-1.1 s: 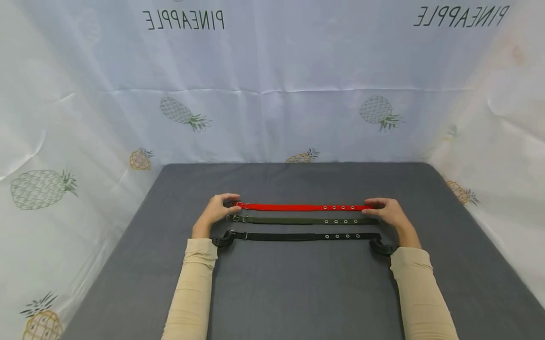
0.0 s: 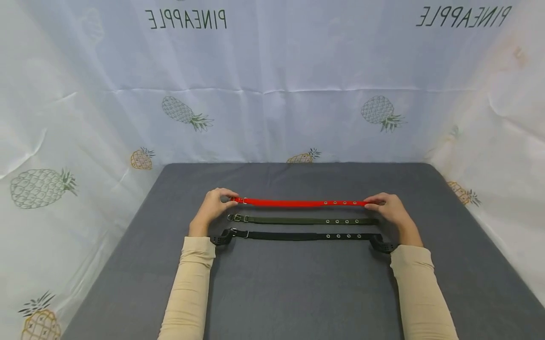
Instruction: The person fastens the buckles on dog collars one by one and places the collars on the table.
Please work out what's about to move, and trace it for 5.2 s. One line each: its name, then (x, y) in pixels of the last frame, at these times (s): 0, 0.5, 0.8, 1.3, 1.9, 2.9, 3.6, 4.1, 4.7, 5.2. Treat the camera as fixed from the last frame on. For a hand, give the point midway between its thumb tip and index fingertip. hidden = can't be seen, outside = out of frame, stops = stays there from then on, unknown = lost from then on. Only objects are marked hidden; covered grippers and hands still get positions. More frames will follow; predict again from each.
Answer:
red dog collar: (303, 204) (303, 198) (303, 194) (306, 189) (307, 191) (299, 208) (295, 210) (301, 210) (302, 204) (302, 205)
left hand: (236, 202) (235, 195) (233, 191) (237, 190) (247, 185) (272, 190) (280, 192) (288, 193) stops
right hand: (367, 205) (373, 197) (376, 195) (378, 190) (367, 182) (322, 187) (313, 191) (309, 195) (305, 197) (303, 199)

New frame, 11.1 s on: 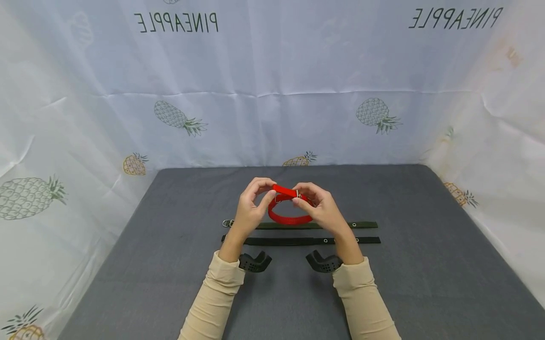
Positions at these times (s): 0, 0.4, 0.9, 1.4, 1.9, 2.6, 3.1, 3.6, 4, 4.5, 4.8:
left hand: (276, 191) (270, 187) (271, 187) (286, 197) (293, 202) stops

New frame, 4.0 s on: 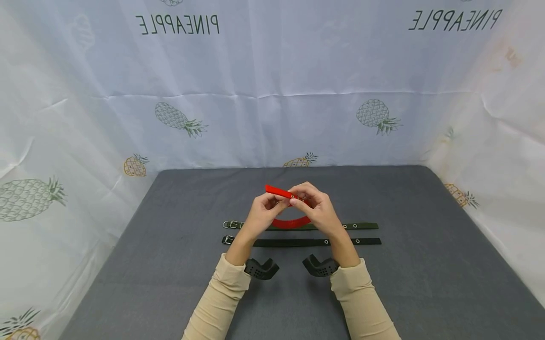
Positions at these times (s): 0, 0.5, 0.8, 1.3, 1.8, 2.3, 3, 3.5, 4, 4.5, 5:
right hand: (290, 199) (291, 201) (297, 193) (298, 193) (300, 192) (302, 190) (303, 201) stops

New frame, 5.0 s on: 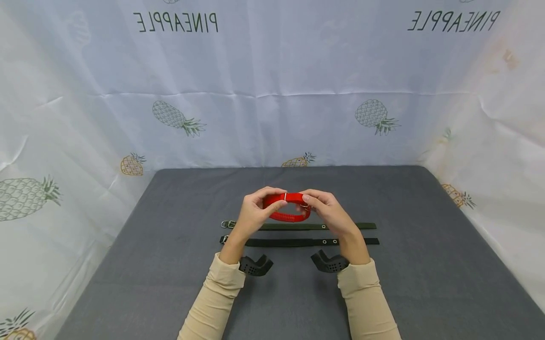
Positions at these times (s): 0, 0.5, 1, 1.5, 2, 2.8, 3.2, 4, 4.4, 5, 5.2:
red dog collar: (288, 206) (290, 206) (287, 201) (287, 200) (286, 200) (307, 198) (317, 194) (326, 190) (333, 188) stops
left hand: (286, 200) (288, 202) (279, 195) (277, 192) (275, 191) (270, 192) (259, 191) stops
right hand: (299, 201) (300, 203) (304, 196) (304, 199) (303, 198) (321, 199) (329, 197) (336, 200) (341, 199) stops

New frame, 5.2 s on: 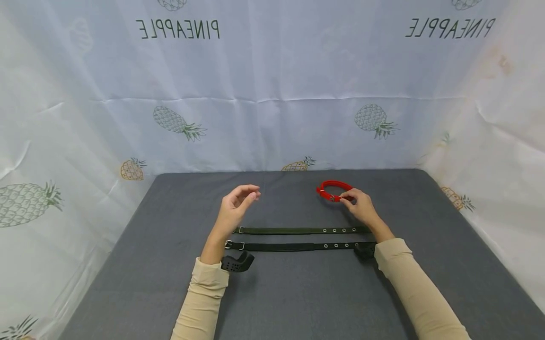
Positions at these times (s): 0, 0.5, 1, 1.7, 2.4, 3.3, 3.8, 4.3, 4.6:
left hand: (256, 194) (256, 194) (256, 195) (257, 194) (251, 201) (235, 223) (234, 231) stops
right hand: (342, 201) (340, 203) (340, 206) (339, 207) (353, 210) (365, 228) stops

